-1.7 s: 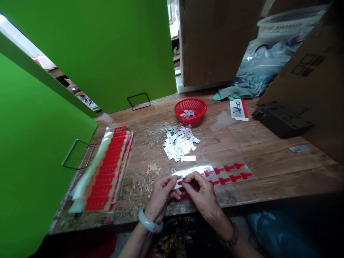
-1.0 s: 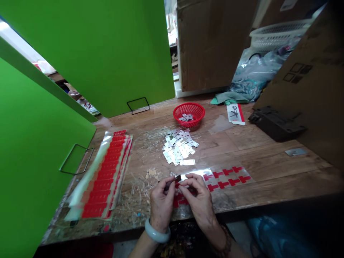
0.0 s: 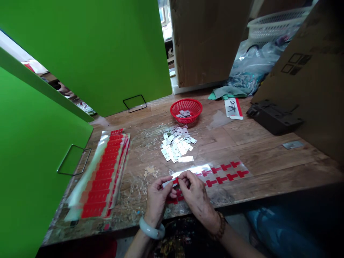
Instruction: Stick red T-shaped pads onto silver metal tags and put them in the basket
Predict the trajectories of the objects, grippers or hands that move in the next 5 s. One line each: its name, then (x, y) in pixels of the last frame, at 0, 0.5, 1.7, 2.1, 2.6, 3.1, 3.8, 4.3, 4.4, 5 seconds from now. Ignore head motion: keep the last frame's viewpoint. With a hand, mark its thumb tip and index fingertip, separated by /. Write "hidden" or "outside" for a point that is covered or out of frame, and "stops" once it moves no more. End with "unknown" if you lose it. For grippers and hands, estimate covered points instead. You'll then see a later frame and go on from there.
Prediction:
silver metal tag with red pad: (171, 183) (170, 183) (170, 185) (170, 184) (169, 184) (168, 185) (182, 113) (181, 114) (181, 114) hidden
left hand: (174, 182)/(172, 177) (173, 181)/(172, 178) (173, 183)/(171, 179) (173, 183)/(171, 179) (172, 184)/(170, 181) (171, 183)/(169, 180) (167, 176)/(167, 170) (170, 191)/(176, 181) (169, 191)/(176, 182) (167, 190)/(174, 183)
right hand: (182, 181)/(179, 182) (180, 180)/(179, 182) (180, 180)/(178, 183) (180, 181)/(177, 183) (179, 174)/(177, 180) (173, 181)/(172, 183) (187, 112)/(188, 114) (185, 151)/(186, 152) (187, 158)/(187, 159) (185, 155)/(185, 156)

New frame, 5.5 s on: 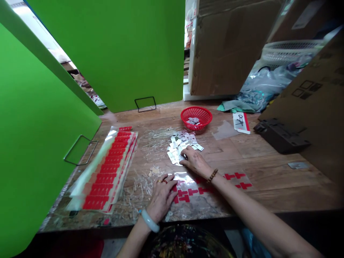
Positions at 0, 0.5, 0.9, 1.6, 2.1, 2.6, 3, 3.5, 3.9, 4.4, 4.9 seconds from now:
silver metal tag: hidden hidden hidden (182, 157) (179, 178) (179, 180) (179, 184) (179, 178) (183, 180) stops
left hand: (176, 192)/(179, 182) (178, 188)/(181, 179) (180, 187)/(182, 178) (174, 170)/(173, 165) (176, 178)/(175, 180) (176, 177)/(179, 183) (179, 185)/(177, 181) (181, 178)/(176, 180) (187, 180)/(181, 182) stops
right hand: (182, 161)/(182, 157) (187, 154)/(185, 155) (187, 152)/(186, 150) (184, 159)/(183, 158) (187, 177)/(185, 175) (188, 181)/(185, 178) (191, 184)/(185, 181) (200, 194)/(196, 196) (198, 194)/(195, 198) (199, 198)/(194, 193) (196, 197)/(194, 197)

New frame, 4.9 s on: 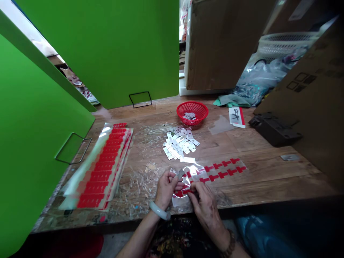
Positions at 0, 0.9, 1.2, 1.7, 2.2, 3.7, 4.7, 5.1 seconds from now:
silver metal tag: (179, 176) (179, 174) (178, 178) (178, 187) (181, 188) (180, 187) (179, 182) (176, 183)
red T-shaped pad: (187, 191) (187, 199) (193, 188) (184, 187) (185, 188) (185, 187) (183, 183) (183, 183)
left hand: (182, 174)/(176, 177) (181, 174)/(176, 176) (180, 179)/(177, 176) (182, 190)/(179, 183) (186, 190)/(182, 183) (186, 189)/(182, 182) (182, 182)/(180, 179) (183, 184)/(179, 180)
right hand: (192, 191)/(190, 191) (192, 198)/(195, 201) (196, 188)/(200, 189) (189, 185)/(192, 188) (191, 187)/(192, 189) (190, 186)/(191, 188) (189, 184)/(187, 187) (189, 181)/(186, 183)

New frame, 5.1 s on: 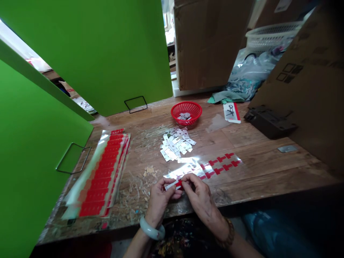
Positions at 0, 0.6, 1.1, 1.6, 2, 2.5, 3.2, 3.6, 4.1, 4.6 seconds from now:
clear backing sheet with red T-shaped pads: (203, 171) (203, 171) (203, 171) (203, 171) (203, 171) (203, 171) (203, 179) (203, 174) stops
silver metal tag: (174, 185) (174, 184) (174, 186) (174, 185) (173, 187) (183, 170) (182, 117) hidden hidden hidden
red T-shaped pad: (179, 184) (179, 184) (178, 184) (180, 184) (178, 188) (186, 168) hidden hidden hidden hidden
left hand: (179, 185)/(176, 181) (180, 185)/(176, 182) (179, 185)/(176, 182) (179, 185)/(175, 182) (180, 187)/(177, 185) (171, 180)/(172, 178) (179, 195)/(185, 184) (176, 192)/(181, 182) (163, 161)/(164, 154) (161, 157)/(163, 151)
right hand: (185, 182)/(182, 183) (186, 180)/(184, 178) (185, 182)/(182, 181) (187, 175)/(185, 181) (180, 179)/(182, 187) (188, 165)/(191, 166) (189, 141)/(188, 139) (176, 144)/(172, 142) (186, 177)/(179, 175) (188, 184)/(181, 177)

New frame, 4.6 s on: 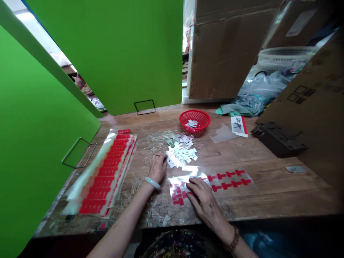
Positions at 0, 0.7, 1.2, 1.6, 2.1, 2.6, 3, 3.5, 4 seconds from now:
red T-shaped pad: hidden hidden (184, 185) (184, 188) (182, 190) (182, 192) (181, 192) (181, 193) (186, 200)
left hand: (165, 162)/(168, 156) (170, 178)/(167, 182) (179, 184)/(168, 170) (183, 186)/(178, 186) stops
right hand: (192, 194)/(186, 185) (193, 195)/(186, 187) (192, 195)/(187, 186) (186, 195)/(185, 192) (185, 194)/(186, 197) (187, 197)/(183, 194) (186, 198)/(183, 200) (186, 195)/(183, 198) (191, 207)/(190, 208)

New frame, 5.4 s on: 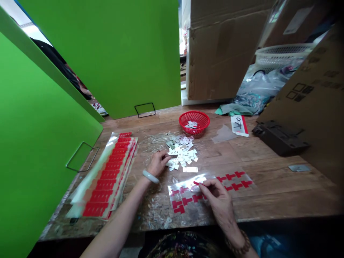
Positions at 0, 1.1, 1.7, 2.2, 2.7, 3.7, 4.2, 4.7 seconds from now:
red T-shaped pad: (197, 183) (189, 189) (186, 196) stops
silver metal tag: (173, 156) (178, 190) (180, 197) stops
left hand: (172, 158)/(172, 160) (182, 193)/(180, 190) (183, 202)/(184, 194) stops
right hand: (201, 186)/(204, 187) (193, 187)/(197, 190) (191, 195)/(193, 197) (191, 197)/(192, 201) stops

